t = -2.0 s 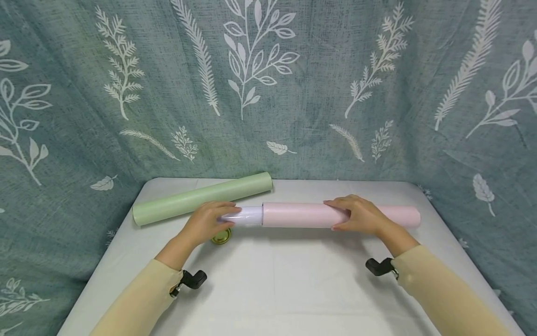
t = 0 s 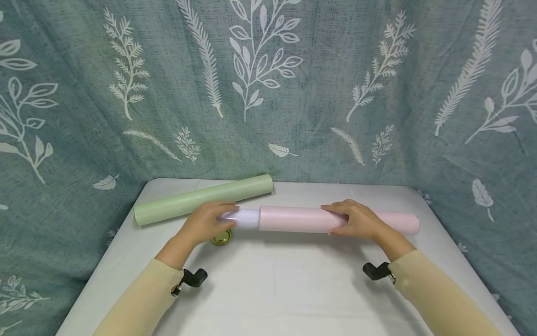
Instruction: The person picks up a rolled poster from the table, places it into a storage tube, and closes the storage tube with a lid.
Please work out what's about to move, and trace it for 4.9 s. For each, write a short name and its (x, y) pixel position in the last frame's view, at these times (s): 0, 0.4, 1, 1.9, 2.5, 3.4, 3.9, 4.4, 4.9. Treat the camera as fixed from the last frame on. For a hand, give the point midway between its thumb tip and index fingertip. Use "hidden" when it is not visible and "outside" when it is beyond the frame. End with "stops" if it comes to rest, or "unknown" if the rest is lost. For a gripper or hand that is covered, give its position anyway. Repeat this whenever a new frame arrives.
rolled white poster: (288, 219) (288, 220) (291, 222) (304, 222) (318, 222) (328, 224) hidden hidden hidden
left hand: (246, 215) (236, 211) (235, 214) (247, 215) (259, 217) (267, 219) (267, 219) (259, 221) (235, 219)

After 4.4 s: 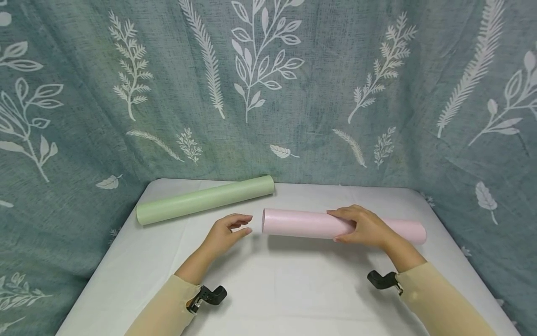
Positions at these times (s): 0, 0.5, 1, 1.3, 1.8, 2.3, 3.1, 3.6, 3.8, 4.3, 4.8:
gold metal lid: (220, 236) (220, 236) (220, 236) (220, 236) (220, 235) (220, 235) (226, 228) (233, 226) (237, 225) (247, 221) (252, 219)
left hand: (259, 221) (236, 220) (227, 225) (231, 227) (232, 231) (233, 233) (240, 227) (245, 225) (248, 224) (256, 220) (262, 219)

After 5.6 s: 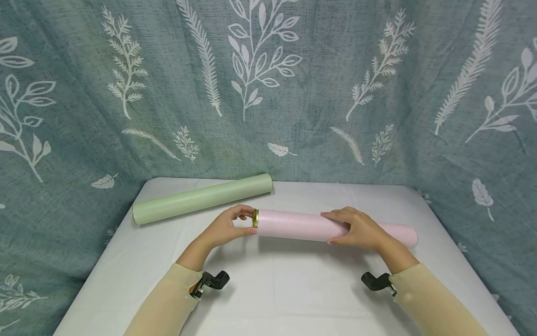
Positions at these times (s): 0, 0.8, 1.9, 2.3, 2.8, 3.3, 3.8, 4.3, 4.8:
pink storage tube: (336, 230) (334, 230) (335, 231) (334, 232) (337, 231) (341, 224) (351, 212) (355, 203) (355, 199)
gold metal lid: (255, 218) (255, 220) (257, 221) (254, 223) (257, 223) (262, 215) (272, 206) (279, 195) (283, 192)
left hand: (263, 219) (264, 217) (266, 218) (263, 220) (265, 220) (260, 217) (243, 217) (232, 217) (224, 215)
right hand: (329, 226) (327, 227) (328, 227) (325, 228) (327, 228) (334, 219) (341, 209) (343, 201) (343, 196)

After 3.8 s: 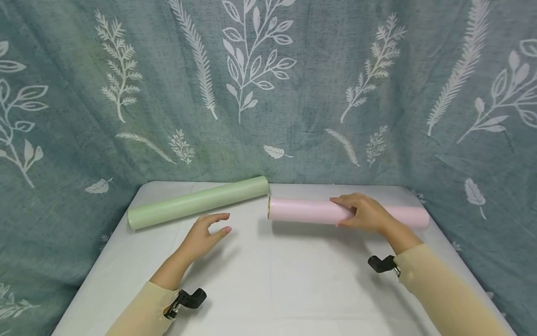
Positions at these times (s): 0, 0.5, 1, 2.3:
pink storage tube: (347, 213) (351, 204) (351, 200) (348, 198)
gold metal lid: (268, 208) (276, 197) (280, 194) (280, 194)
left hand: (239, 220) (229, 219) (220, 218) (206, 222)
right hand: (337, 210) (339, 201) (339, 197) (346, 194)

